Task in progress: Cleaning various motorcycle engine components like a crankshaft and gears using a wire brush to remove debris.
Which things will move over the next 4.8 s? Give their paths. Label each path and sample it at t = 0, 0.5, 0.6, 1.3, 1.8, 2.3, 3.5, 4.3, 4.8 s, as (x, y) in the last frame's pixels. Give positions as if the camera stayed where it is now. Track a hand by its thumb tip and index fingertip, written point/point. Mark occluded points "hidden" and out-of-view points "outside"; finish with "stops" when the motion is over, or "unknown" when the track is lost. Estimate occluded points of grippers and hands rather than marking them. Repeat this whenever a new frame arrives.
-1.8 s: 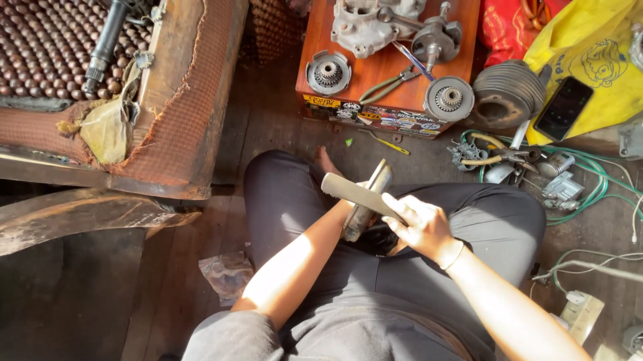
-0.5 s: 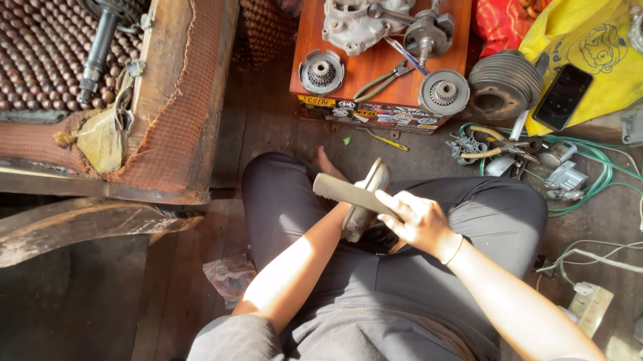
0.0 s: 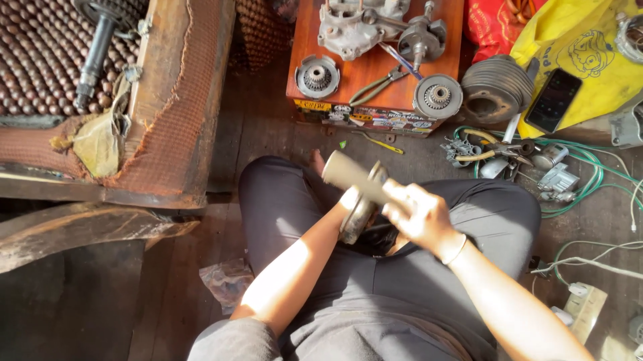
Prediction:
wooden-handled wire brush: (364, 183) (363, 181) (379, 166) (363, 188) (368, 190) (357, 219) (348, 218) (370, 183) (370, 186)
metal engine cover: (362, 206) (358, 211) (360, 210) (359, 213) (360, 214) (352, 210) (363, 205) (360, 205) (346, 199)
left hand: (368, 187)/(387, 202) (364, 188)/(377, 205) (366, 191)/(378, 205) (387, 171)/(389, 198) (399, 144)/(400, 168) (362, 164)/(366, 182) (368, 178)/(374, 188) (362, 182)/(377, 201) (363, 176)/(385, 189)
right hand: (386, 208)/(385, 189) (386, 204)/(386, 184) (389, 197)/(390, 176) (383, 213)/(383, 193) (387, 219)/(387, 201) (377, 231)/(374, 211) (371, 226)/(367, 207) (390, 213)/(389, 194) (378, 221)/(377, 201)

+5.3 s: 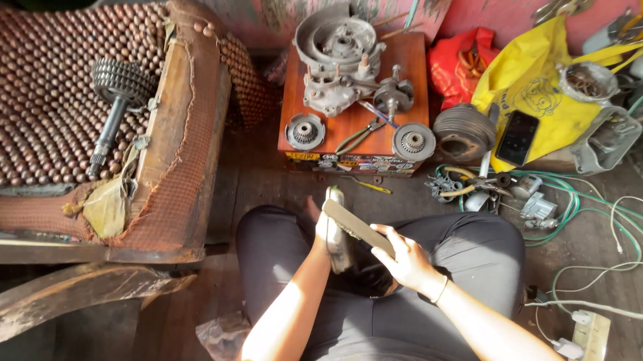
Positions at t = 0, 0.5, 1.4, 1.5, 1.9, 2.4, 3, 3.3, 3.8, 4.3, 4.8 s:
wooden-handled wire brush: (360, 229) (365, 210) (358, 222) (366, 205) (362, 213) (357, 239) (363, 235) (363, 232) (373, 204) (370, 222) (389, 197)
metal engine cover: (338, 233) (345, 231) (346, 230) (353, 227) (360, 238) (347, 223) (344, 214) (342, 212) (363, 237) (344, 221) (353, 225)
left hand: (350, 194)/(371, 198) (326, 204)/(345, 204) (331, 214)/(344, 211) (336, 214)/(349, 209) (344, 217)/(348, 214) (329, 209)/(334, 211) (328, 211)/(336, 212) (327, 211)/(327, 199) (340, 216)/(348, 218) (320, 200)/(336, 202) (326, 202)/(341, 206)
right hand: (374, 251)/(372, 227) (381, 240)/(382, 217) (372, 250)/(372, 225) (376, 240)/(380, 216) (371, 241)/(374, 220) (371, 254)/(371, 235) (379, 256)/(380, 236) (380, 251)/(383, 229) (383, 238)/(388, 214) (384, 242)/(387, 225) (398, 231)/(394, 224)

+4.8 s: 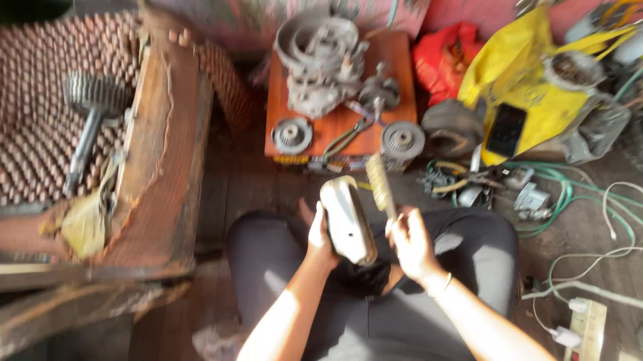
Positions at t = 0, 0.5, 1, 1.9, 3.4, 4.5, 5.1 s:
wooden-handled wire brush: (383, 191) (364, 211) (367, 222) (361, 239) (356, 234) (361, 218) (369, 212)
metal engine cover: (348, 221) (351, 217) (341, 218) (331, 212) (327, 208) (329, 203) (332, 207)
left hand: (319, 199)/(335, 202) (321, 199)/(349, 211) (331, 195)/(330, 188) (325, 207)/(334, 196) (326, 198)/(324, 191) (324, 195)/(327, 184) (330, 199)/(334, 188)
right hand: (394, 225)/(389, 218) (380, 241)/(382, 216) (382, 243)/(375, 221) (382, 251)/(377, 230) (379, 244)/(377, 228) (379, 236)/(377, 218) (381, 234)/(377, 217)

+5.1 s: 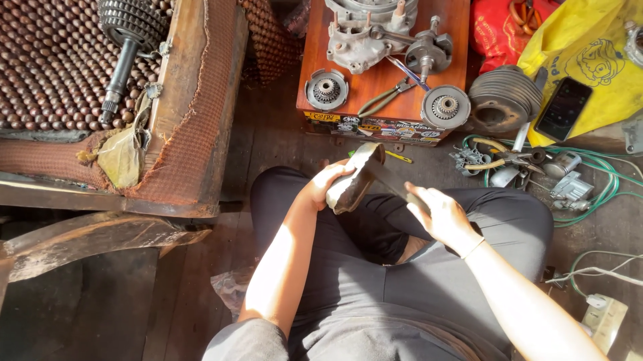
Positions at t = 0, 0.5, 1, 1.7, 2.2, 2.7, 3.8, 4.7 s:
wooden-handled wire brush: (395, 186) (389, 203) (398, 196) (408, 179) (417, 169) (416, 173) (406, 189) (405, 181)
metal engine cover: (357, 178) (359, 182) (359, 178) (366, 177) (368, 188) (373, 186) (368, 180) (361, 179)
left hand: (356, 168)/(360, 158) (358, 173)/(361, 160) (358, 170)/(357, 156) (354, 160)/(357, 156) (352, 162)/(368, 169) (362, 162)/(373, 167) (362, 177)/(360, 157) (346, 185)/(351, 158)
right hand: (405, 209)/(402, 192) (408, 215)/(405, 197) (410, 217)/(405, 195) (422, 200)/(423, 181) (435, 157)/(440, 174) (434, 159)/(448, 170) (429, 170)/(435, 177) (429, 162)/(428, 170)

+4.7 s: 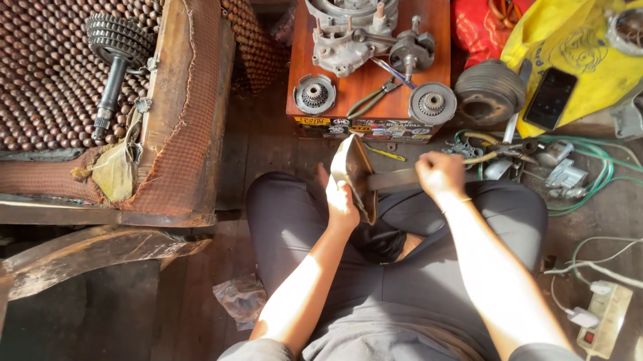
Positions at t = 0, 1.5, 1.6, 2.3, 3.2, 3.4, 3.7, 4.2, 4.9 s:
wooden-handled wire brush: (400, 178) (404, 177) (413, 172) (408, 175) (401, 184) (407, 174) (408, 174) (418, 167) (410, 173)
metal engine cover: (355, 179) (366, 194) (360, 198) (370, 195) (371, 204) (372, 201) (372, 203) (368, 199) (371, 209)
left hand: (340, 186)/(345, 159) (359, 180)/(359, 174) (359, 175)/(351, 169) (364, 171)/(360, 163) (367, 181)/(370, 177) (368, 182)/(373, 178) (367, 182)/(372, 179) (364, 179)/(369, 176) (368, 182)/(376, 188)
right hand: (422, 159)/(421, 167) (427, 162)/(427, 172) (433, 158)/(434, 169) (431, 158)/(433, 170) (427, 158)/(430, 169) (433, 154)/(436, 166) (436, 155)/(438, 167) (444, 153)/(447, 166) (435, 150)/(441, 163)

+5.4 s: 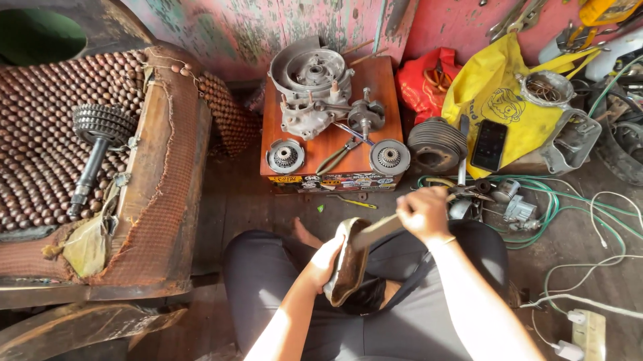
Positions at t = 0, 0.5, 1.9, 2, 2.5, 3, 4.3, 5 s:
wooden-handled wire brush: (383, 227) (399, 212) (385, 251) (398, 237) (382, 253) (382, 241) (362, 216) (356, 235)
metal engine cover: (347, 262) (327, 284) (333, 309) (321, 311) (337, 323) (340, 291) (326, 220) (310, 227)
left hand: (345, 235)/(352, 239) (318, 257)/(335, 265) (316, 290)/(327, 261) (313, 289)/(326, 260) (335, 293)/(351, 268) (331, 264)/(340, 239) (308, 245)/(323, 216) (299, 247)/(305, 212)
right hand: (410, 193)/(415, 207) (417, 186)/(419, 200) (413, 209)/(419, 229) (425, 205)/(429, 224) (404, 219)/(409, 233) (416, 191)/(422, 209) (352, 234)/(360, 233) (371, 228)/(392, 230)

